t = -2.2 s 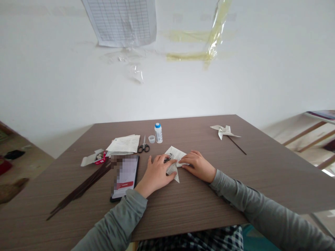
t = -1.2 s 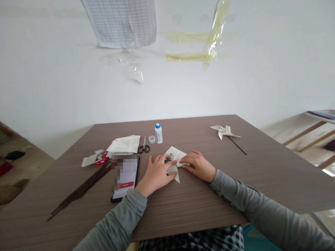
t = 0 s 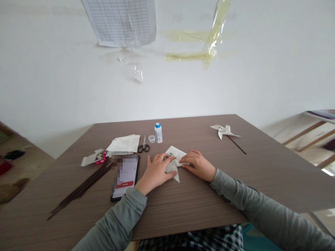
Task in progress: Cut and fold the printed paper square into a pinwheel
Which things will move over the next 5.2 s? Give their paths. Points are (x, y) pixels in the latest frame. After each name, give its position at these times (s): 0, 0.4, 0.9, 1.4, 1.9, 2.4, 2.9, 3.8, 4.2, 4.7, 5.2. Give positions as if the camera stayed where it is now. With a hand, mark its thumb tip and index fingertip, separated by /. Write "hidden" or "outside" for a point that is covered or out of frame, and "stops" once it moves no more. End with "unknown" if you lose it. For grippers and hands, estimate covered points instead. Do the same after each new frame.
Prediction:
left hand: (173, 173)/(175, 159) (174, 172)/(175, 162) (174, 173)/(175, 161) (174, 173)/(175, 159) (174, 173)/(174, 157) (173, 173)/(175, 158) (173, 172)/(176, 161) (174, 172)/(177, 162) (174, 173)/(176, 162) (173, 172)/(175, 158) (167, 170)/(171, 161)

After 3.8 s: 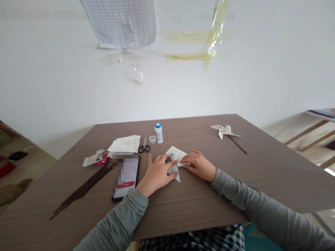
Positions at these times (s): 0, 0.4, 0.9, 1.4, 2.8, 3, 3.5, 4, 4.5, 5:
left hand: (174, 172)/(177, 162) (175, 173)/(177, 162) (174, 173)/(176, 158) (167, 170)/(171, 161) (171, 169)/(174, 164) (171, 169)/(174, 163) (171, 169)/(174, 163) (171, 169)/(174, 165) (170, 170)/(172, 163) (170, 170)/(170, 160)

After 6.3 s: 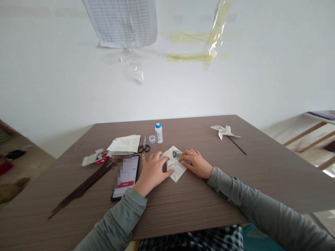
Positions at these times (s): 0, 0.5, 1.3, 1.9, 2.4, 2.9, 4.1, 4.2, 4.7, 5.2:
glue bottle with blue top: (159, 133) (159, 133) (157, 134) (164, 131) (181, 142) (182, 146) (178, 151) stops
left hand: (170, 170)/(170, 160) (166, 171)/(166, 161) (163, 172)/(162, 161) (162, 172)/(162, 161) (163, 172)/(164, 162) (165, 172)/(165, 162) (170, 175)/(169, 163) stops
right hand: (180, 162)/(177, 163) (181, 149)/(177, 147) (155, 137)/(156, 129) (160, 133)/(162, 128) (180, 141)/(180, 140) (178, 152)/(176, 139) (172, 159)/(176, 158) stops

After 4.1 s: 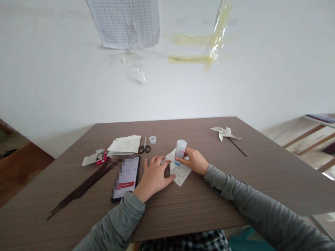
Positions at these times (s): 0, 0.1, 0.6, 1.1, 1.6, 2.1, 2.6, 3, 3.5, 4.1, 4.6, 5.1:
printed paper square: (177, 167) (178, 167) (179, 168) (178, 168) (178, 167) (178, 168) (177, 166) (177, 166) (177, 167) (173, 165) (169, 164) (168, 164)
glue bottle with blue top: (180, 151) (180, 151) (180, 154) (180, 154) (180, 153) (180, 153) (189, 146) (187, 147) (188, 140) (182, 140) (169, 134) (159, 132)
left hand: (172, 175)/(171, 163) (172, 175)/(171, 163) (173, 176)/(172, 163) (173, 175)/(171, 163) (172, 175)/(171, 163) (172, 175)/(171, 164) (172, 175)/(170, 163) (171, 175)/(171, 163) (170, 175)/(170, 163) (165, 174)/(166, 163) (162, 173)/(163, 161) (161, 173)/(162, 161)
right hand: (173, 159)/(178, 158) (173, 160)/(178, 159) (175, 161)/(180, 160) (175, 161)/(179, 160) (174, 162)/(179, 161) (174, 162)/(179, 160) (181, 150)/(179, 143) (183, 152)/(180, 139) (189, 144)/(184, 136) (184, 143)/(176, 140) (172, 136)/(165, 134) (164, 136)/(154, 132)

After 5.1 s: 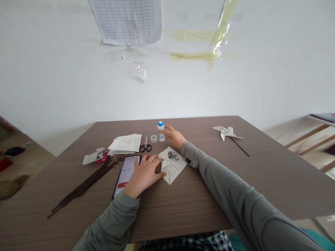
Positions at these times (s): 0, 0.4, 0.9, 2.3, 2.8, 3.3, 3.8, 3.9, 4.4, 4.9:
printed paper square: (170, 164) (170, 164) (177, 166) stops
left hand: (163, 173)/(164, 161) (163, 172)/(164, 161) (170, 174)/(170, 163) (175, 175)/(174, 163) (174, 175)/(174, 163) (172, 174)/(173, 161) (173, 174)/(175, 163) stops
right hand: (166, 135)/(156, 131) (172, 135)/(159, 130) (182, 158)/(176, 157) (191, 170)/(184, 173) (185, 163)/(180, 164) (186, 162)/(179, 161) (187, 162)/(177, 158) (187, 162)/(177, 161) (184, 166)/(178, 164) (184, 166)/(178, 167)

